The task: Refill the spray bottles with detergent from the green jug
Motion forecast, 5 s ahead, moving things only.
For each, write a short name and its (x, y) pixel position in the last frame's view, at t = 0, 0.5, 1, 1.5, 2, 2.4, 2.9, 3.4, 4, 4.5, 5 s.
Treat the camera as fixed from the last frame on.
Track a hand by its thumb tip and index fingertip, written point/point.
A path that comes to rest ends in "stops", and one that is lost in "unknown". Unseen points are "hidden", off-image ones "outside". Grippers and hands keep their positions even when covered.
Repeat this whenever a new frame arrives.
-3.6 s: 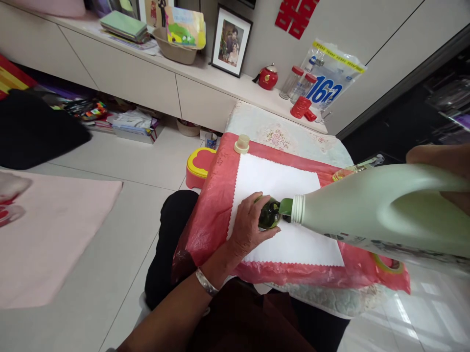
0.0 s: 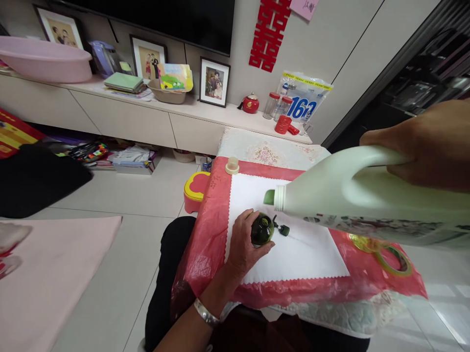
pale green detergent jug: hidden (330, 158) (311, 174) (313, 179) stops
dark green pump head with tube: (283, 230) (283, 230) (283, 230) (283, 230) (284, 229) (313, 206) (311, 198) (280, 207) (267, 217) stops
left hand: (270, 241)/(258, 214) (268, 238)/(257, 213) (270, 238)/(255, 212) (269, 239)/(252, 212) (270, 240)/(252, 212) (271, 240)/(253, 213) (271, 240)/(254, 212) (269, 240)/(254, 212) (269, 235)/(255, 212) (258, 243)/(255, 214) (265, 223)/(263, 216)

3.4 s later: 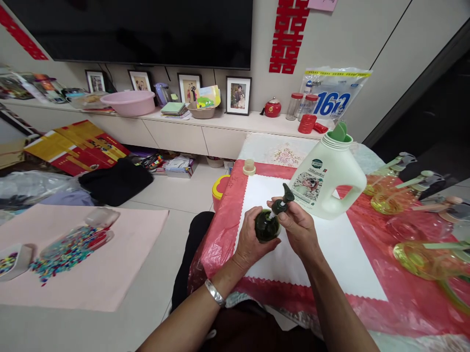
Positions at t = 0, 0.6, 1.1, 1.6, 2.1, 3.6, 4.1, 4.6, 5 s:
dark green pump head with tube: (281, 203) (271, 213) (272, 213) (271, 214) (273, 214) stops
left hand: (279, 239)/(262, 209) (277, 234)/(263, 210) (264, 240)/(262, 211) (272, 220)/(268, 213) (267, 222)/(271, 214) (272, 223)/(266, 199) (267, 223)/(267, 201) (265, 220)/(265, 204) (266, 220)/(260, 202)
right hand: (278, 214)/(273, 201) (267, 221)/(264, 211) (268, 222)/(265, 210) (268, 226)/(267, 210) (262, 229)/(267, 210) (261, 230)/(266, 209) (261, 229)/(265, 211) (259, 229)/(265, 209) (258, 236)/(268, 207)

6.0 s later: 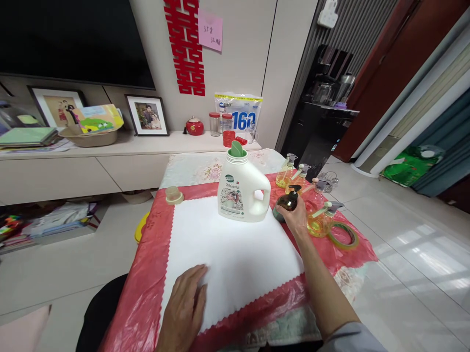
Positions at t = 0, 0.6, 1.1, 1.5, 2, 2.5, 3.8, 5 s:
left hand: (202, 287)/(206, 270) (202, 287)/(208, 271) (204, 287)/(210, 273) (204, 286)/(211, 276) (202, 287)/(212, 280) (202, 287)/(213, 280) (203, 278)/(213, 244) (207, 268)/(213, 231)
right hand: (278, 205)/(288, 197) (279, 204)/(293, 193) (267, 243)/(273, 228) (250, 257)/(247, 252) (250, 257)/(247, 254) (250, 256)/(247, 255) (241, 266)/(237, 250) (247, 264)/(247, 229)

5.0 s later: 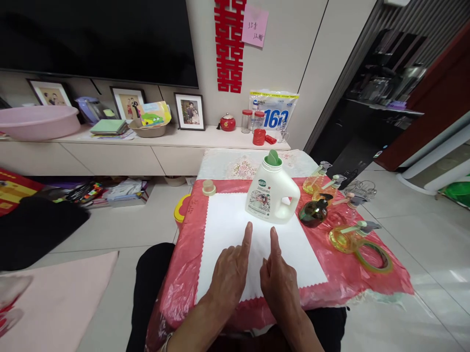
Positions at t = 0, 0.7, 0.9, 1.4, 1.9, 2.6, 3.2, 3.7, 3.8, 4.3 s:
pale green detergent jug: (272, 192) (272, 192) (272, 192) (272, 192) (272, 192) (274, 194) (268, 206) stops
left hand: (236, 257)/(246, 228) (237, 262)/(247, 229) (237, 262)/(249, 229) (239, 259)/(248, 228) (232, 259)/(247, 240) (243, 274)/(251, 267) stops
right hand: (271, 261)/(274, 231) (273, 263)/(276, 233) (274, 262)/(275, 232) (274, 260)/(277, 231) (287, 225)/(295, 210) (289, 191)/(288, 196) (305, 227)/(311, 218) (303, 211)/(331, 211) (302, 211)/(331, 210) (302, 215)/(330, 208)

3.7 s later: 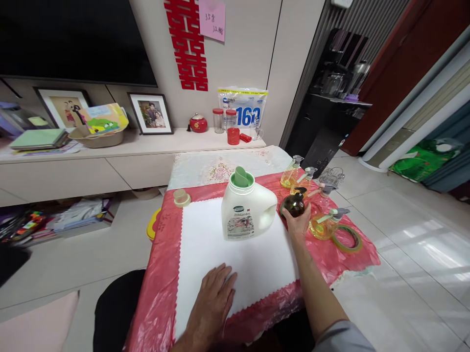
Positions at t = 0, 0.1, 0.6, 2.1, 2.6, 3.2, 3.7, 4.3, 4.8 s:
dark green round bottle: (292, 206) (292, 206) (292, 209) hidden hidden (253, 251) (246, 172) (241, 165) (243, 158)
dark green pump head with tube: (300, 194) (300, 193) (300, 194) (222, 295) (190, 308) (172, 258) (180, 264) stops
left hand: (226, 285)/(236, 275) (226, 285)/(236, 276) (225, 286)/(236, 276) (244, 303)/(247, 283) (240, 321)/(244, 288) (188, 254)/(191, 245) (194, 262)/(195, 253) stops

